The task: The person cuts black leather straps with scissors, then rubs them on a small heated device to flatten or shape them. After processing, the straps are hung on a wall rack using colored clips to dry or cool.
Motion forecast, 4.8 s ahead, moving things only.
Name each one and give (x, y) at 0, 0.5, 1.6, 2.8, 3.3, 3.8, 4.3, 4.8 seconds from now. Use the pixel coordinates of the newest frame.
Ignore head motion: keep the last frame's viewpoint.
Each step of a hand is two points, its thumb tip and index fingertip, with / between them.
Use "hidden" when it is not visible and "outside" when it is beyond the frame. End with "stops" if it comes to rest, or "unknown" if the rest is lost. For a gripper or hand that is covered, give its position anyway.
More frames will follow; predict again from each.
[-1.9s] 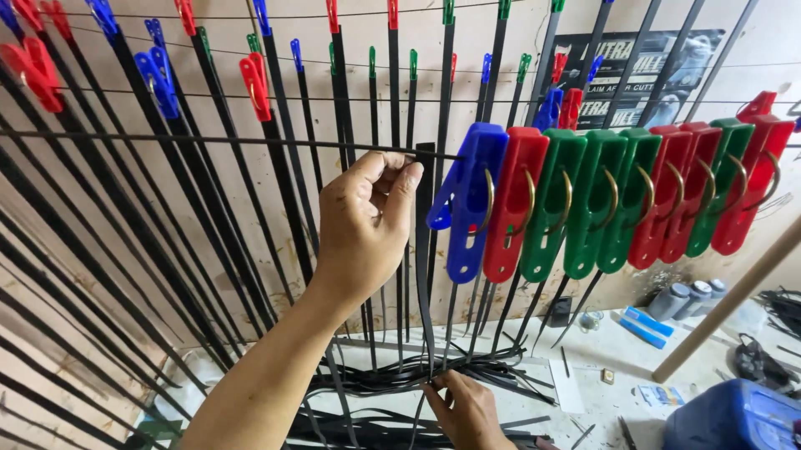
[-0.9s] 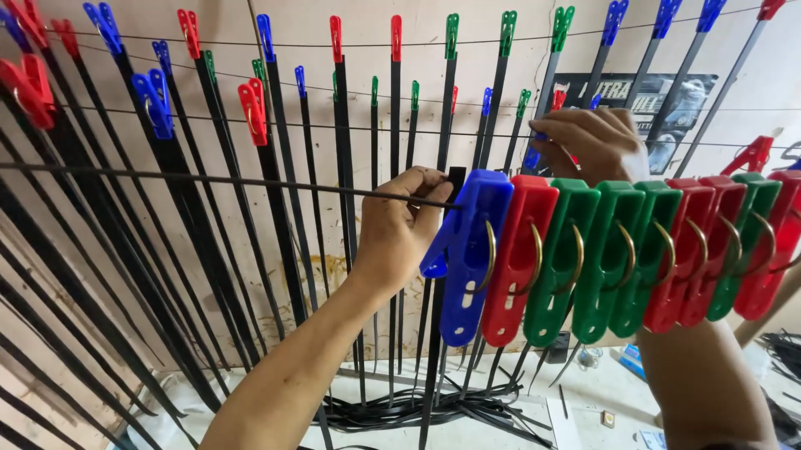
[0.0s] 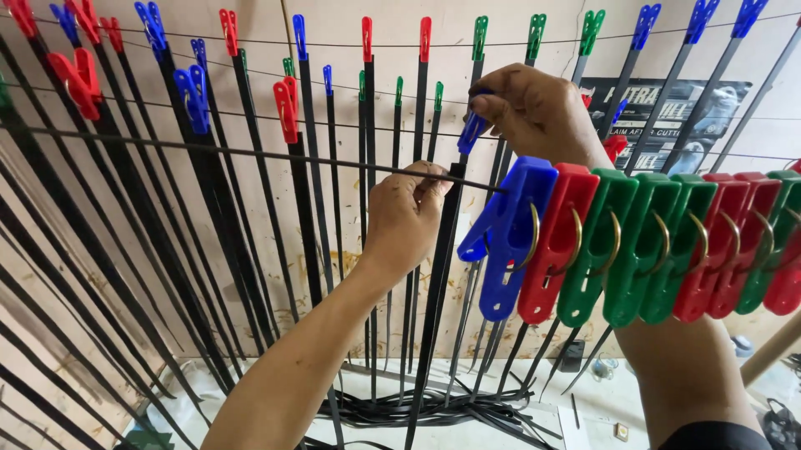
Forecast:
long black leather strap: (433, 306) (431, 309) (404, 312) (368, 317) (361, 312) (351, 316) (333, 316) (333, 316)
blue plastic clip: (473, 127) (463, 138) (428, 130) (379, 130) (374, 127) (375, 126) (368, 125) hidden
left hand: (444, 185)/(450, 176) (441, 179)/(448, 168) (410, 234)/(408, 197) (381, 279)/(377, 239) (376, 288)/(374, 247) (370, 297)/(370, 255) (367, 310)/(361, 266) outside/(384, 430)
right hand: (477, 103)/(480, 101) (461, 114)/(463, 106) (430, 116)/(429, 82) (375, 111)/(377, 83) (369, 109)/(374, 79) (373, 113)/(383, 72) (390, 132)/(397, 96) (411, 369)/(410, 348)

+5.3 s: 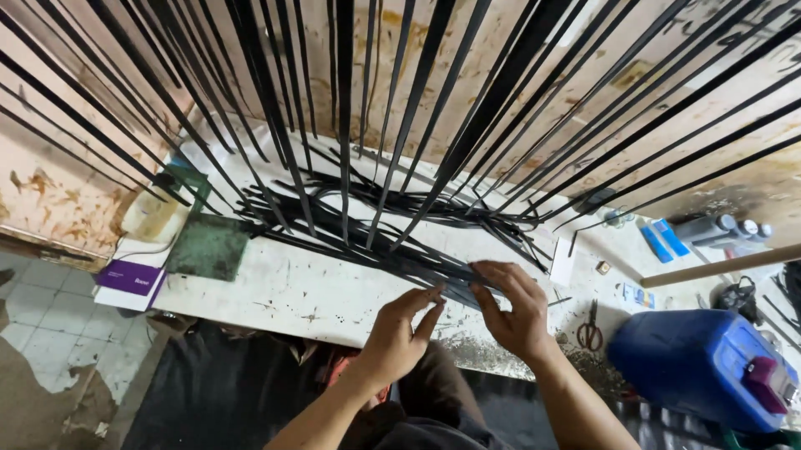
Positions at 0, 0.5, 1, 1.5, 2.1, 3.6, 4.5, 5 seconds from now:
long black leather strap: hidden hidden hidden hidden hidden (536, 285) (615, 331) (657, 337)
left hand: (442, 311)/(446, 286) (420, 331)/(420, 330) (474, 369)/(470, 373) (492, 376)/(491, 371) (501, 364)/(501, 360) (539, 289)/(539, 281) (623, 334)/(630, 334) (666, 340)/(680, 342)
right hand: (472, 284)/(475, 271) (433, 319)/(437, 316) (481, 360)/(486, 365) (506, 364)/(509, 369) (509, 337)/(509, 336) (534, 289)/(536, 286) (635, 339)/(642, 340) (669, 339)/(678, 340)

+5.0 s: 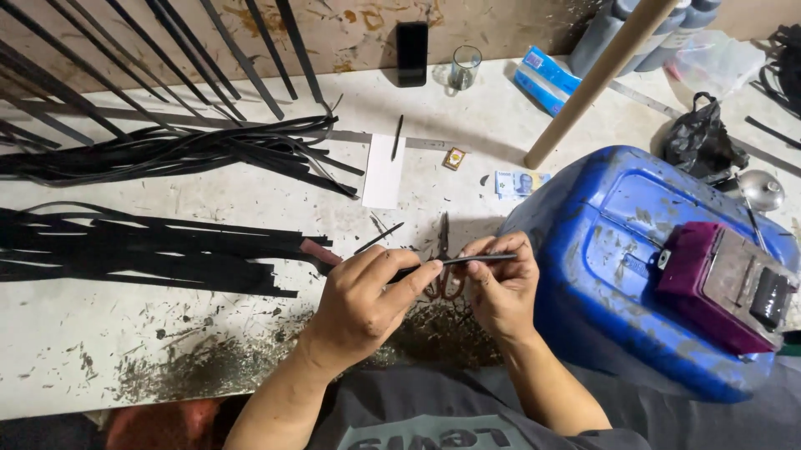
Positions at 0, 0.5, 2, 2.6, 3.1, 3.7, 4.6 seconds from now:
long black leather strap: (419, 266) (433, 260) (450, 258) (379, 289) (348, 282) (366, 268) (423, 247)
left hand: (417, 269)/(441, 265) (429, 259)/(453, 256) (446, 261)/(458, 255) (354, 261)/(364, 258) (290, 278)/(301, 277) (340, 281)/(345, 276) (373, 275)/(386, 273)
right hand: (472, 258)/(497, 255) (482, 262)/(492, 251) (464, 256)/(478, 257) (400, 279)/(403, 272) (401, 286)/(403, 278) (389, 290)/(388, 283) (417, 280)/(418, 276)

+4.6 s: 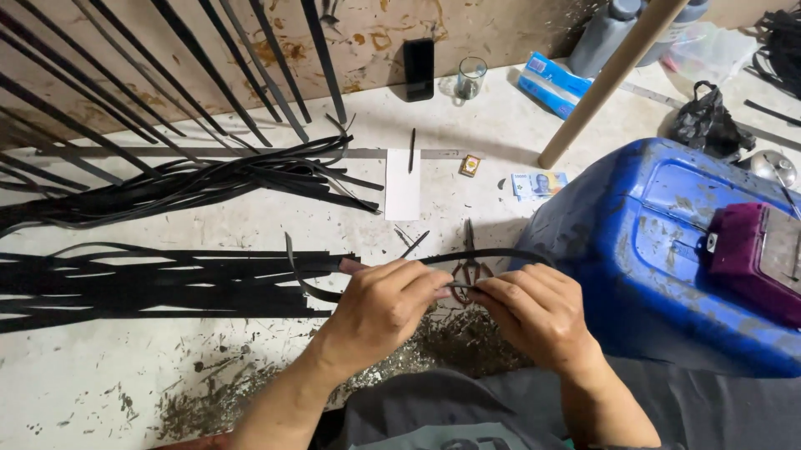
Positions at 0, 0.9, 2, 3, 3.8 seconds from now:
long black leather strap: (482, 255) (442, 282) (401, 285) (428, 295) (436, 310)
scissors with reddish-brown handles: (471, 265) (471, 265) (471, 265) (464, 256) (475, 248)
left hand: (432, 287)/(445, 283) (370, 279)/(373, 288) (377, 273)/(386, 254) (410, 293)/(413, 300) (402, 285)/(403, 298)
right hand: (482, 288)/(483, 284) (528, 275)/(533, 274) (423, 287)/(420, 292) (453, 266)/(459, 263) (473, 278)/(484, 246)

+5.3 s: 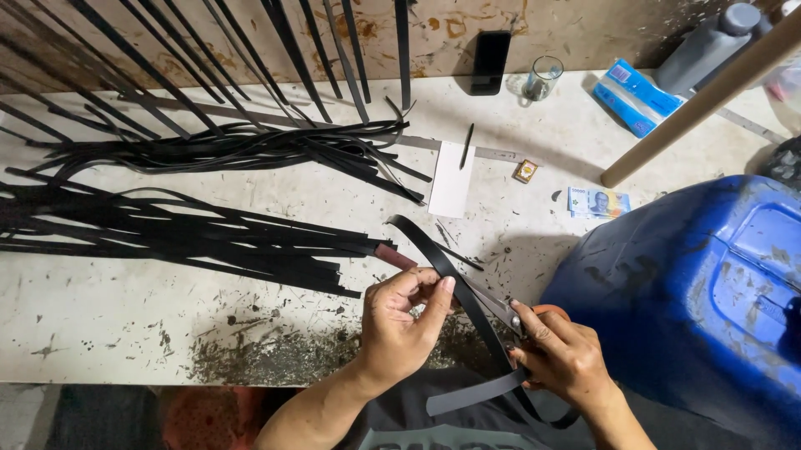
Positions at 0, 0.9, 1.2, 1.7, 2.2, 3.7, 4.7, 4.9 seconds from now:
long black leather strap: (483, 328) (484, 327) (484, 326) (488, 326) (478, 319) (486, 312) (489, 306) (500, 313)
scissors with reddish-brown handles: (511, 320) (512, 322) (512, 320) (516, 264) (502, 249) (511, 251) stops
left hand: (451, 285)/(448, 304) (452, 286)/(448, 307) (451, 284)/(444, 310) (449, 285)/(447, 297) (444, 281)/(443, 279) (462, 319)/(475, 290) (451, 317)/(461, 294) (471, 320)/(482, 302)
right hand: (513, 345)/(520, 305) (515, 349)/(519, 305) (513, 349)/(517, 305) (505, 286)/(511, 254) (500, 263)/(506, 249) (501, 316)/(500, 303) (530, 321)/(532, 311) (519, 322)/(521, 311)

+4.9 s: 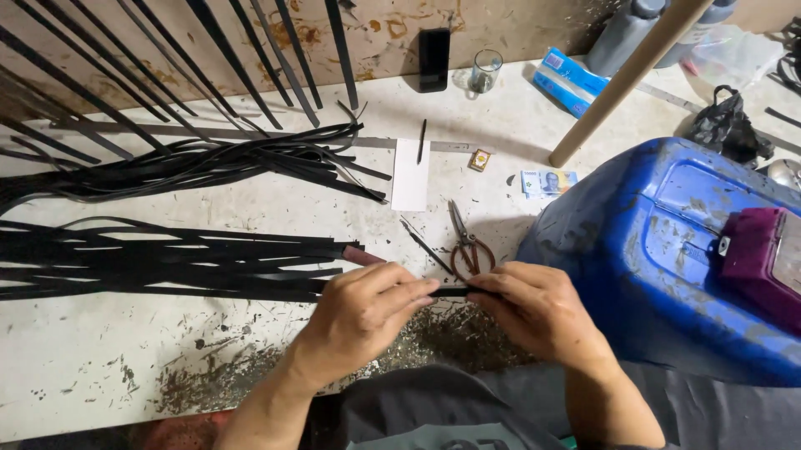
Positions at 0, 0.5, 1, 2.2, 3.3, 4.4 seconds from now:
long black leather strap: (452, 291) (457, 283) (476, 289) (574, 285) (695, 283) outside
left hand: (427, 302)/(434, 283) (426, 298)/(434, 279) (455, 296)/(464, 280) (589, 296)/(599, 278) (692, 283)/(705, 281) outside
right hand: (470, 297)/(470, 286) (482, 287)/(486, 279) (491, 292)/(494, 283) (625, 307)/(614, 286) (755, 311)/(759, 311) outside

